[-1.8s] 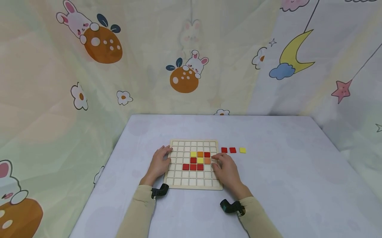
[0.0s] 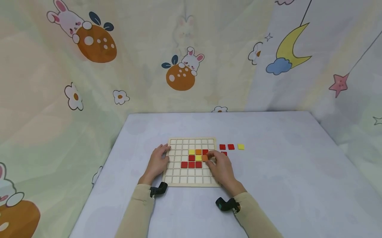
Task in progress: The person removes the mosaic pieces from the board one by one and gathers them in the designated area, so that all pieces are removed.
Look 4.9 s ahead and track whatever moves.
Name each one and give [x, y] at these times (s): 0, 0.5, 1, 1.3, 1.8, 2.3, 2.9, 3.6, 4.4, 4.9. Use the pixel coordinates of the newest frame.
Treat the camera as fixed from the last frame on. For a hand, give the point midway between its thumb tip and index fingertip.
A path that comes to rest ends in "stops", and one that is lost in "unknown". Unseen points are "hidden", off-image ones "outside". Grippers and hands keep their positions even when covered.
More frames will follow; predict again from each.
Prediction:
orange square tile: [205, 158] [205, 158] [205, 158] [206, 158] [212, 156] [220, 153] [227, 151] [232, 152] stops
right hand: [207, 159] [207, 160] [208, 159] [208, 159] [215, 156] [223, 154] [231, 152] [236, 153] stops

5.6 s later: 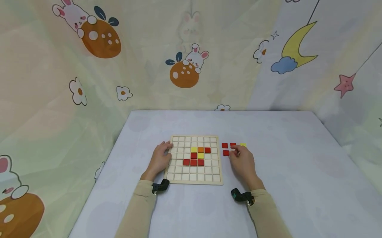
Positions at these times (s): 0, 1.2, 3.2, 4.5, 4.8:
red square tile: [201, 163] [201, 163] [201, 162] [209, 156] [213, 155]
right hand: [232, 151] [205, 161] [201, 164] [210, 157] [213, 156]

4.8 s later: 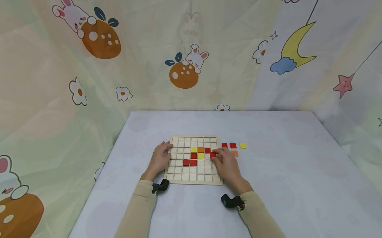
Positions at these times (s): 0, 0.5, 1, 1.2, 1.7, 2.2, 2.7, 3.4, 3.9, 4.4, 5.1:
red square tile: [213, 155] [219, 153] [226, 151] [228, 151] [236, 151] [241, 151] [244, 152] stops
right hand: [213, 156] [220, 154] [227, 152] [229, 152] [238, 151] [243, 151] [247, 152] [247, 153] [248, 153] [245, 150] [229, 153]

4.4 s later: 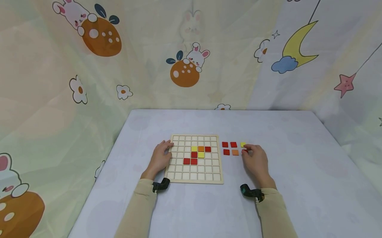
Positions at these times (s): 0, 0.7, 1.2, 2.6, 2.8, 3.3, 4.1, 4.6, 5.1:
yellow square tile: [201, 155] [201, 155] [201, 155] [201, 155] [201, 155] [201, 155] [201, 154] [203, 154] [211, 152]
right hand: [246, 150] [230, 152] [218, 154] [203, 156] [203, 156] [203, 156] [201, 155] [203, 154] [212, 153]

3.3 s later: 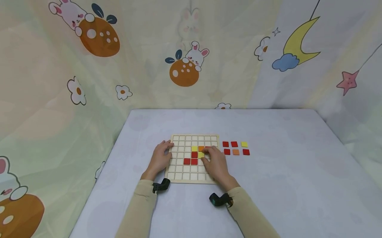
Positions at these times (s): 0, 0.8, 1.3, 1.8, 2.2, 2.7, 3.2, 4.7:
yellow square tile: [201, 155] [201, 154] [203, 154] [211, 152] [218, 150] [226, 152] [227, 155] [228, 160]
right hand: [203, 156] [202, 155] [204, 154] [212, 153] [219, 151] [228, 154] [230, 156] [229, 161]

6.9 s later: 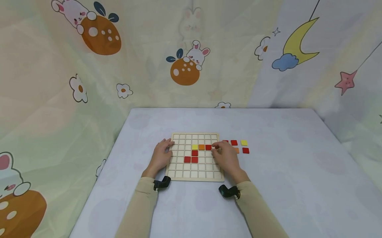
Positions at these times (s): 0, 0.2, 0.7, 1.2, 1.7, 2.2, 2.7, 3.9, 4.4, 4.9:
red square tile: [208, 147] [208, 147] [208, 148] [208, 147] [208, 147] [209, 146] [209, 148] [222, 155] [229, 153] [235, 155]
right hand: [213, 149] [212, 148] [210, 147] [209, 148] [210, 148] [209, 148] [209, 149] [222, 154] [231, 155] [236, 156]

